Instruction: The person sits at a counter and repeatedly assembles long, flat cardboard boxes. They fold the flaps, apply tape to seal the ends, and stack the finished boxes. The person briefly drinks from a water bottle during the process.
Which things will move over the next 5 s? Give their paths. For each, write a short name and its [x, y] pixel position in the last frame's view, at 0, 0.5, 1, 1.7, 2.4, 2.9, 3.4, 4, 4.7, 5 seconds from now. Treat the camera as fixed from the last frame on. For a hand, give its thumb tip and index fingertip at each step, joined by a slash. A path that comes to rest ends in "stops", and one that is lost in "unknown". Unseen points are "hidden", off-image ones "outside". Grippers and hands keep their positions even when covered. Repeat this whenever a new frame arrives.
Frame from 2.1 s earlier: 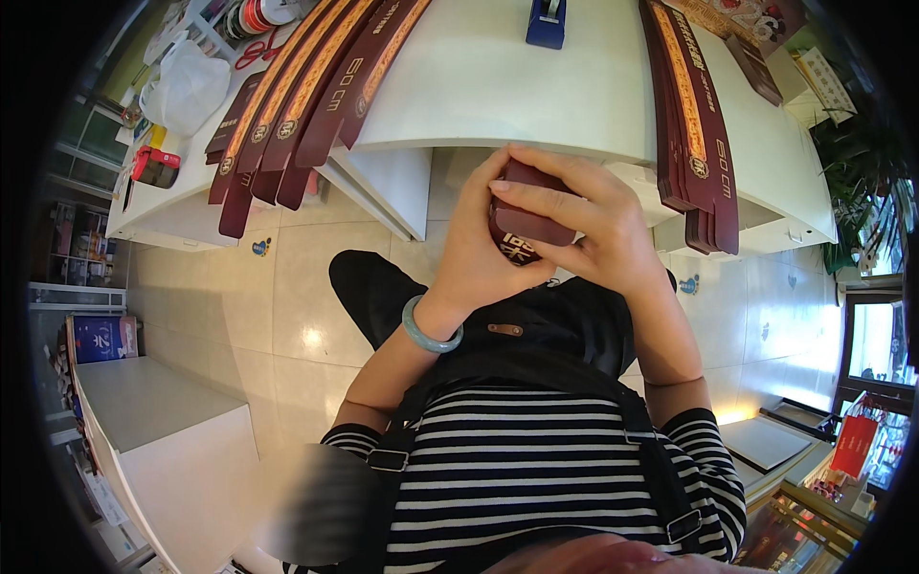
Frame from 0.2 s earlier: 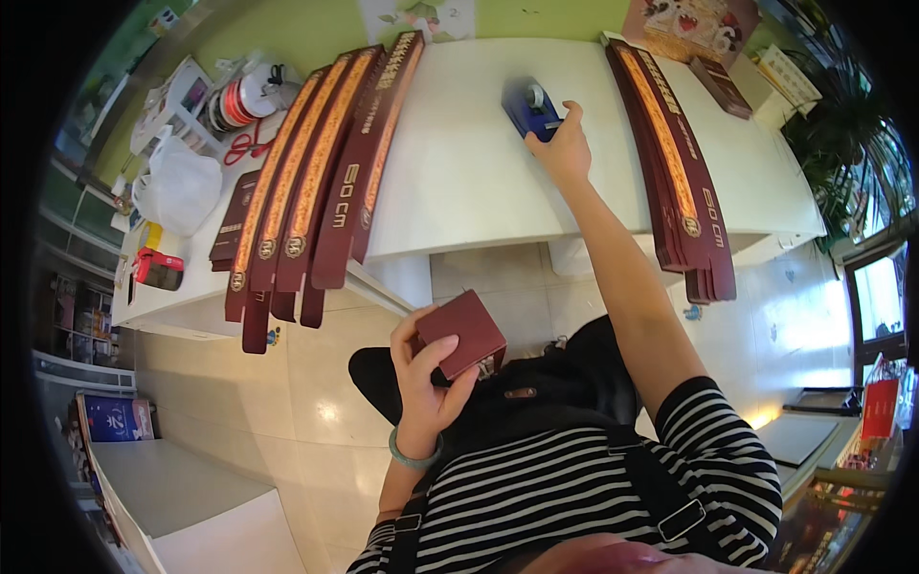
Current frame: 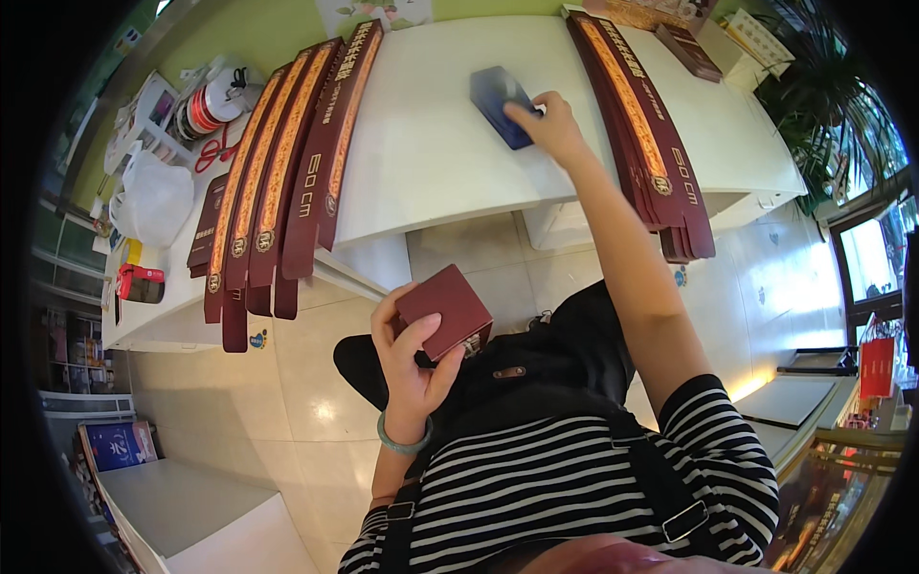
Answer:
long maroon cardboard box: [445, 314] [457, 319] [481, 269] [529, 254] [673, 189] [273, 157] [182, 292] stops
long maroon cardboard box: [643, 122] [643, 122] [643, 122] [643, 122] [643, 122] [638, 116] [485, 168] [413, 231] [344, 286] [320, 235]
piece of clear tape: hidden [522, 126] [524, 183] [542, 248] hidden hidden hidden hidden hidden hidden
left hand: [463, 343]/[436, 313] [473, 343]/[447, 313] [491, 271]/[462, 232] [534, 284]/[523, 239] [542, 278]/[517, 169] [355, 124]/[320, 64] [444, 160]/[537, 109] [486, 317]/[447, 188] [366, 339]/[335, 253] [360, 296]/[305, 222]
right hand: [512, 115]/[537, 101] [525, 133]/[526, 138] [538, 177]/[533, 182] [547, 259]/[539, 275] [696, 146]/[639, 109] [629, 177]/[671, 147] [576, 337]/[595, 237] [476, 320]/[482, 210] [500, 320]/[491, 246] [498, 305]/[499, 277]

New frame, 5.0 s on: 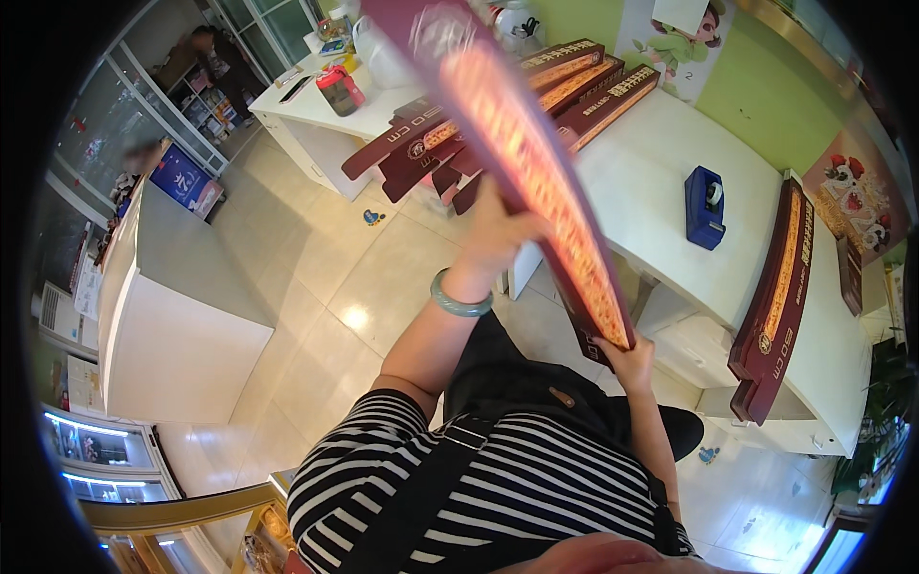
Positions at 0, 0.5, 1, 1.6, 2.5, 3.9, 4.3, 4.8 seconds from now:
long maroon cardboard box: [534, 179] [560, 216] [613, 251] [613, 251] [658, 298] [630, 300] [615, 310] [628, 302]
left hand: [554, 231]/[545, 159] [581, 228]/[577, 186] [635, 336]/[637, 239] [627, 283]/[640, 191] [644, 357]/[650, 255] [631, 340]/[643, 259] [622, 331]/[630, 254] [626, 333]/[633, 257]
right hand: [594, 339]/[610, 321] [593, 345]/[606, 333] [590, 331]/[636, 285] [580, 344]/[642, 278] [640, 354]/[705, 288] [655, 318]/[652, 290] [625, 325]/[621, 295] [626, 327]/[624, 305]

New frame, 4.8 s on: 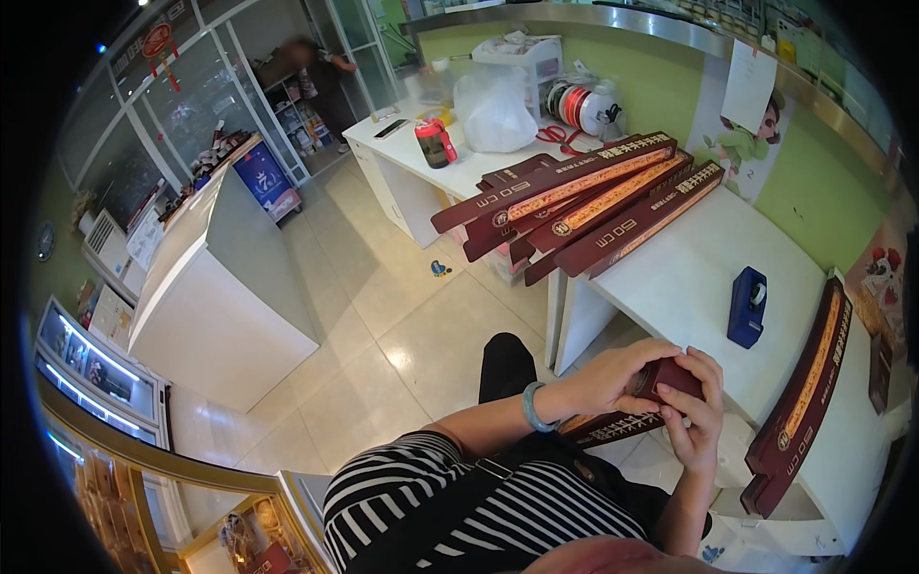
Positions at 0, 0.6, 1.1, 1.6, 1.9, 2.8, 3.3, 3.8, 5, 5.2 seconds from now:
long maroon cardboard box: [663, 387] [686, 395] [665, 384] [632, 395] [638, 398] [651, 400] [654, 403] [657, 406] [691, 397] [687, 407]
piece of clear tape: hidden hidden hidden hidden hidden hidden hidden [744, 326] [692, 405] [689, 413]
left hand: [656, 415]/[675, 347] [665, 428]/[689, 372] [632, 416]/[644, 370] [624, 427]/[642, 384] [628, 430]/[648, 389] [621, 433]/[638, 393] unknown
right hand: [658, 410]/[659, 389] [676, 421]/[692, 411] [764, 337]/[776, 341] [762, 314]/[759, 318] [763, 313]/[759, 316] [759, 315]/[755, 315] [749, 325]/[746, 322] [742, 329]/[740, 336] [693, 410]/[678, 425] [692, 413]/[677, 430]

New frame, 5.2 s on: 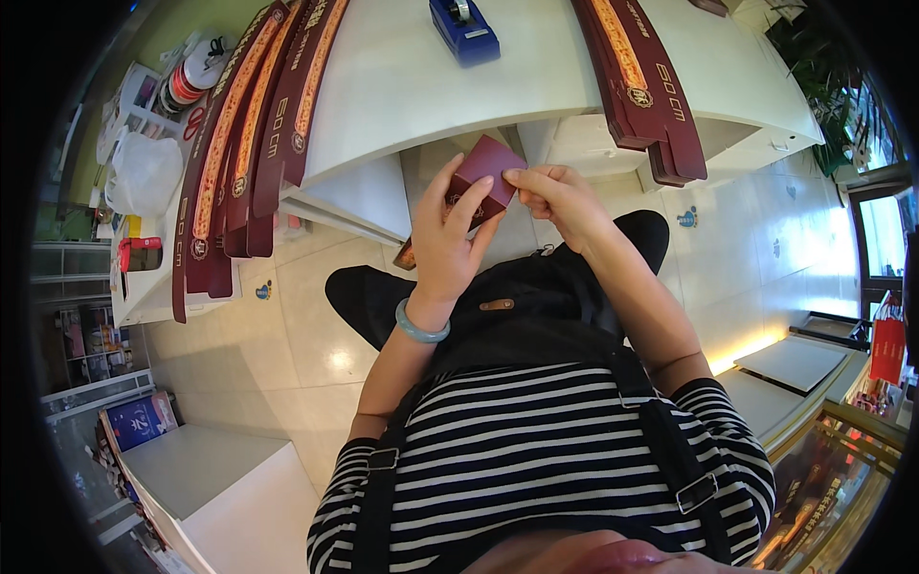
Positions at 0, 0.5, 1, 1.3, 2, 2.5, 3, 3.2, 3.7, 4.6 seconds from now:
long maroon cardboard box: [484, 179] [485, 171] [555, 128] [411, 61] [200, 175] stops
long maroon cardboard box: [639, 72] [639, 72] [639, 72] [639, 72] [617, 33] [613, 52] [259, 184] [305, 164] [401, 205] [260, 242]
left hand: [499, 212]/[486, 174] [499, 216]/[469, 164] [553, 244]/[495, 124] [397, 160]/[333, 93] [508, 138]/[479, 72] [562, 181]/[548, 108] [225, 276]/[250, 84] [419, 246]/[345, 113] [462, 257]/[406, 157] [157, 285]/[167, 198]
right hand: [508, 169]/[514, 197] [505, 190]/[511, 207] [545, 185]/[530, 124] [617, 65]/[637, 33] [605, 92]/[649, 58] [650, 154]/[667, 87] [528, 277]/[504, 194] [456, 260]/[448, 146] [450, 272]/[433, 163] [485, 245]/[482, 214]

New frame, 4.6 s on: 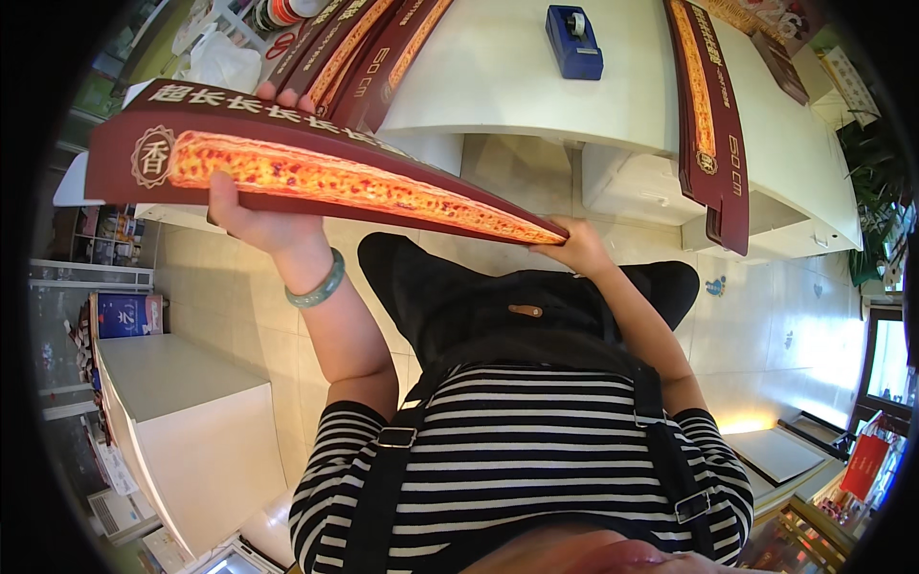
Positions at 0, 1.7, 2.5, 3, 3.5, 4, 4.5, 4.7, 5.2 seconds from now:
long maroon cardboard box: [323, 172] [567, 184] [558, 186] [527, 177] [474, 201] [474, 208] [495, 201] [493, 182] [552, 171]
piece of clear tape: hidden hidden hidden hidden hidden hidden [579, 67] [568, 68] [568, 173]
left hand: [209, 172]/[247, 96] [559, 256]/[530, 155] [556, 239]/[505, 127] [532, 217]/[492, 130] [485, 238]/[454, 187] [491, 257]/[464, 203] [504, 239]/[478, 186] [511, 213]/[482, 165] [564, 210]/[549, 164]
right hand: [530, 248]/[534, 218] [550, 259]/[590, 150] [549, 202]/[538, 162] [536, 208]/[506, 180] [590, 32]/[598, 45] [582, 37]/[578, 43] [582, 67]/[581, 72] [582, 75]/[581, 79] [575, 183]/[571, 198]

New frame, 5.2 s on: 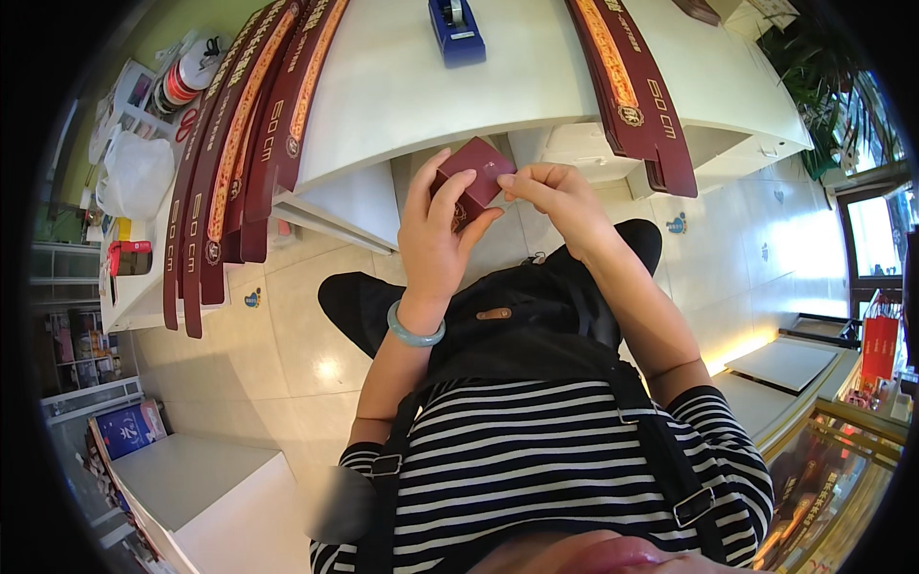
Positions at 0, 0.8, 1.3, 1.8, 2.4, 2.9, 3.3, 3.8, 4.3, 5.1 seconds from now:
long maroon cardboard box: [474, 179] [485, 181] [558, 82] [246, 146] [236, 173] stops
long maroon cardboard box: [632, 79] [632, 79] [632, 79] [615, 39] [383, 83] [340, 210] [358, 248] [283, 240] [276, 172] [399, 172]
piece of clear tape: [494, 172] [506, 186] hidden hidden hidden hidden hidden hidden hidden hidden
left hand: [500, 210]/[471, 170] [514, 232]/[469, 168] [451, 196]/[409, 107] [313, 88]/[276, 49] [419, 155]/[477, 69] [453, 294]/[371, 154] [450, 286]/[381, 194] [278, 277]/[264, 187] [448, 233]/[423, 202] [475, 219]/[378, 159]
right hand: [503, 181]/[505, 196] [487, 211]/[501, 188] [655, 67]/[613, 35] [595, 97]/[634, 59] [546, 292]/[534, 211] [446, 282]/[434, 164] [447, 292]/[422, 204] [470, 277]/[454, 199] [460, 243]/[459, 224] [453, 254]/[463, 186]

